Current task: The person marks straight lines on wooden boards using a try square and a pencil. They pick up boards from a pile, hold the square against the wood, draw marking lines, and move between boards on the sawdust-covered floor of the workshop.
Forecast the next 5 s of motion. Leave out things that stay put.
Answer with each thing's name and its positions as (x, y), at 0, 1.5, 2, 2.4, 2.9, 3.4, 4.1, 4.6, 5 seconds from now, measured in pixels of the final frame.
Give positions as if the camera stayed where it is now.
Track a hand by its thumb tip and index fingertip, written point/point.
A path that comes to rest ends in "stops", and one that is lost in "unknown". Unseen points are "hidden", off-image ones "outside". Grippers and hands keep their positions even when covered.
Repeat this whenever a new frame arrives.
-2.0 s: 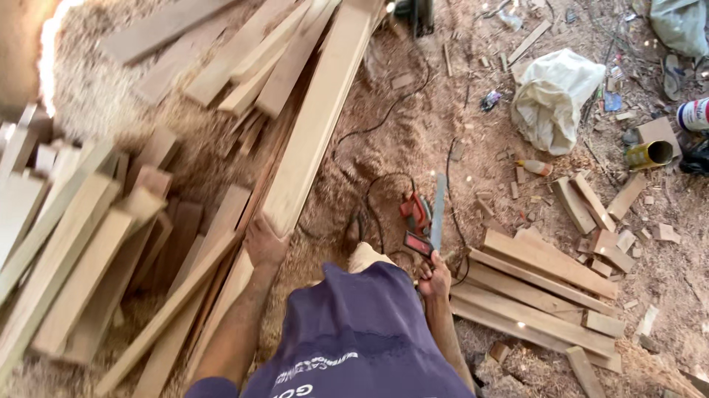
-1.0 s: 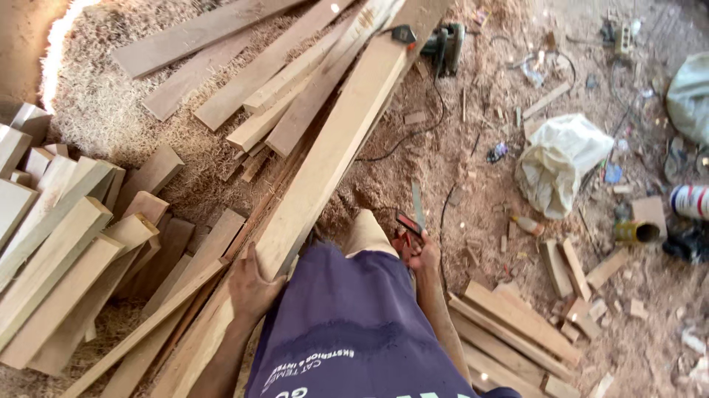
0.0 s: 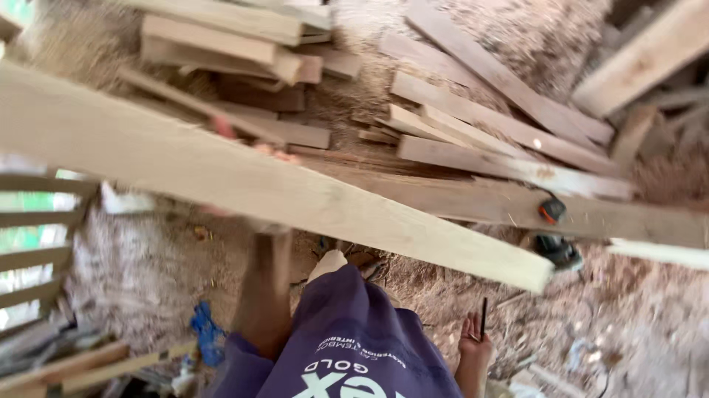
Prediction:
long pale wooden board: (227, 177) (311, 149) (353, 159) (331, 167) (347, 164) stops
steel try square with black and red handle: (483, 317) (521, 203) (581, 205) (502, 217) (453, 180) (454, 180) (454, 181) (456, 182) (461, 182)
yellow and black striped pencil: hidden hidden hidden hidden (455, 231) (458, 234) (459, 234) (475, 241) (481, 205)
left hand: (218, 170)/(244, 126) (379, 216)/(374, 156) (413, 215)/(443, 174) (410, 218)/(433, 182) (425, 236)/(452, 198) (432, 235)/(451, 196) (433, 236)/(452, 198) (430, 239)/(452, 205) (431, 239)/(460, 206)
right hand: (491, 325)/(482, 305) (525, 249)/(507, 227) (546, 232)/(539, 229) (485, 253)/(476, 252) (444, 223)/(442, 234) (450, 224)/(442, 229) (450, 225)/(442, 227) (491, 235)/(472, 238) (476, 200)/(478, 196)

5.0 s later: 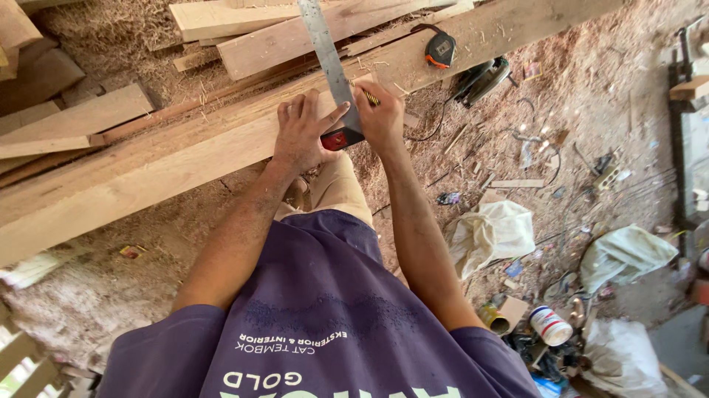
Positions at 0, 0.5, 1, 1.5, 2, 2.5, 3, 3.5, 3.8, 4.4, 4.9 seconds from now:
steel try square with black and red handle: (333, 73) (336, 69) (331, 67) (329, 72) (317, 76) (320, 75) (323, 77) (324, 77) (329, 76) (330, 74) (312, 80)
yellow and black striped pencil: (368, 95) (373, 54) (373, 65) hidden hidden hidden hidden (389, 122) (377, 121) hidden hidden
left hand: (339, 158)/(347, 105) (342, 160)/(351, 104) (336, 159)/(348, 104) (339, 153)/(343, 104) (327, 159)/(324, 106) (330, 159)/(326, 104) (331, 160)/(327, 107) (329, 162)/(337, 114) (334, 163)/(341, 113) (336, 163)/(345, 113) (326, 165)/(326, 117)
right hand: (358, 93)/(360, 85) (361, 66)/(364, 73) (362, 72)/(365, 82) (374, 122)/(364, 133) (348, 127)/(338, 128) (350, 127)/(341, 128) (352, 129)/(343, 129) (388, 114)/(378, 122) (369, 114)/(365, 114) (372, 100)/(370, 116) (343, 131)/(331, 135)

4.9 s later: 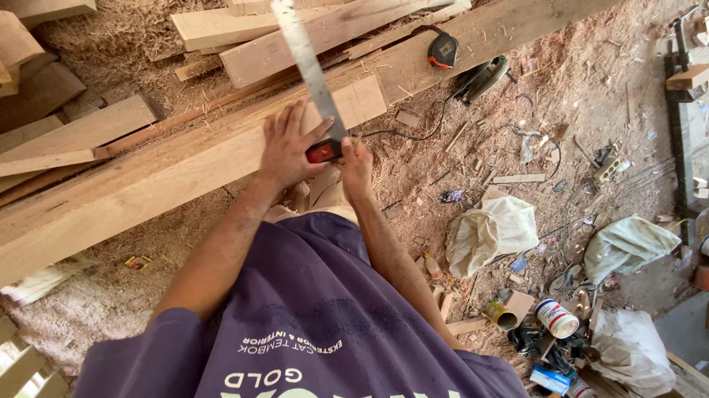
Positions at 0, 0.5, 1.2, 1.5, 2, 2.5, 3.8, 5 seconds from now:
steel try square with black and red handle: (316, 86) (298, 97) (309, 95) (310, 95) (312, 96) (313, 92) (304, 98) (309, 99)
yellow and black striped pencil: hidden (346, 142) (337, 179) (340, 172) (340, 176) (379, 133) (334, 161) (366, 154)
left hand: (332, 170)/(331, 123) (314, 178)/(308, 125) (321, 176)/(314, 123) (322, 176)/(316, 124) (325, 178)/(317, 125) (323, 176)/(322, 123) (316, 175)/(316, 124) (318, 177)/(321, 130)
right hand: (349, 136)/(336, 140) (330, 144)/(319, 148) (340, 142)/(329, 145) (342, 143)/(332, 145) (343, 142)/(333, 145) (377, 126)/(367, 132) (332, 145)/(321, 147) (379, 137)/(361, 151)

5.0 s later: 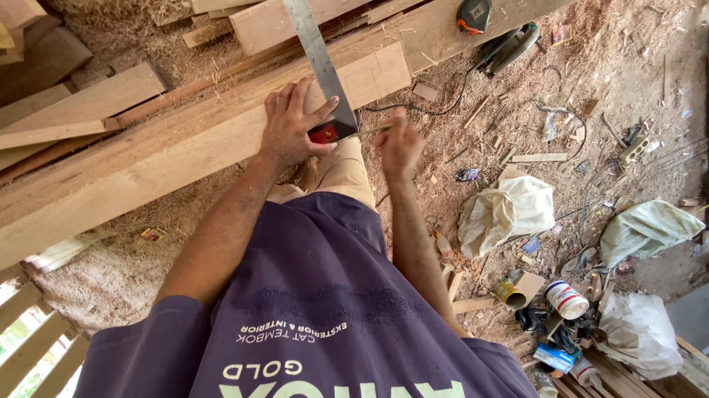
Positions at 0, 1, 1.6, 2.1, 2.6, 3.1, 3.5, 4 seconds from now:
steel try square with black and red handle: (323, 69) (324, 68) (320, 66) (273, 98) (205, 218) (83, 249) outside outside
yellow and black striped pencil: (382, 128) hidden (408, 135) outside (158, 83) (128, 169) (9, 181) outside
left hand: (332, 152)/(336, 103) (332, 153)/(337, 102) (337, 146)/(329, 108) (274, 147)/(279, 143) (235, 243)/(243, 237) (126, 272)/(128, 271) (39, 258)/(50, 260) (19, 236)/(32, 231)
right hand: (397, 110)/(378, 126) (378, 104)/(373, 111) (406, 128)/(398, 128) outside (116, 60)/(140, 77) (74, 169)/(90, 176) outside/(11, 186) outside

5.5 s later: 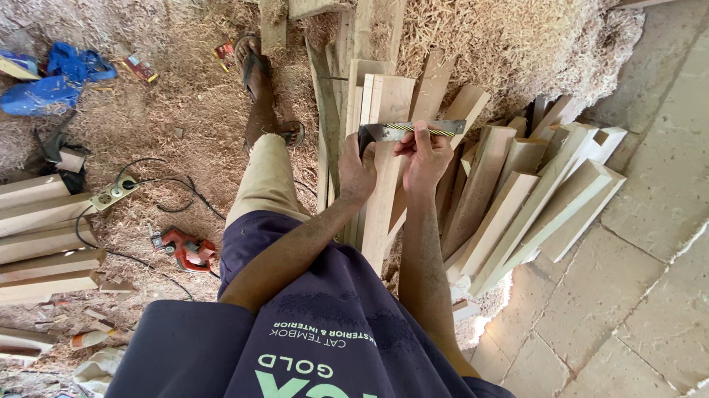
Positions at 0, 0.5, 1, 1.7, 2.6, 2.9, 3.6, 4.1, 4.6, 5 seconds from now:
yellow and black striped pencil: (421, 129) (415, 124) (423, 121) (412, 117) (430, 126) (413, 112) (423, 116) (429, 115) (430, 119) (436, 122)
right hand: (424, 123)/(415, 130) (416, 118)/(410, 121) (421, 114)/(417, 118) (409, 112)/(406, 114) (432, 120)/(426, 124) (414, 107)/(410, 111) (425, 110)/(420, 114) (424, 111)/(418, 113) (421, 113)/(417, 114) (433, 114)/(429, 116)

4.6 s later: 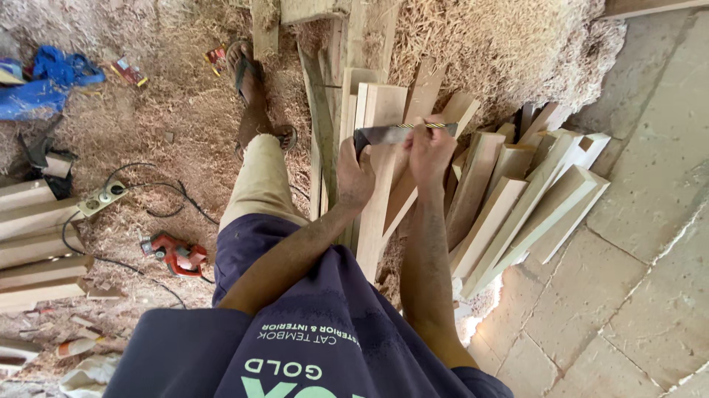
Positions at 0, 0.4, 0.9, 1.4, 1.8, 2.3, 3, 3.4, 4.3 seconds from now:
steel try square with black and red handle: (391, 134) (392, 126) (396, 111) (388, 111) (382, 109) (392, 108) stops
yellow and black striped pencil: (422, 126) (428, 129) (436, 125) (415, 94) (416, 98) (381, 98) (423, 129) (404, 128) (398, 129)
left hand: (367, 146)/(359, 139) (369, 138)/(360, 133) (372, 122)/(356, 116) (370, 121)/(359, 117) (361, 117)/(348, 110) (351, 120)/(341, 115) (359, 111)/(344, 108) (362, 113)/(349, 109) (365, 114)/(353, 112)
right hand: (414, 120)/(409, 121) (425, 121)/(421, 124) (440, 118)/(434, 123) (410, 89)/(404, 94) (411, 95)/(402, 90) (382, 95)/(376, 93) (423, 123)/(420, 124) (409, 122)/(406, 123) (405, 123)/(399, 123)

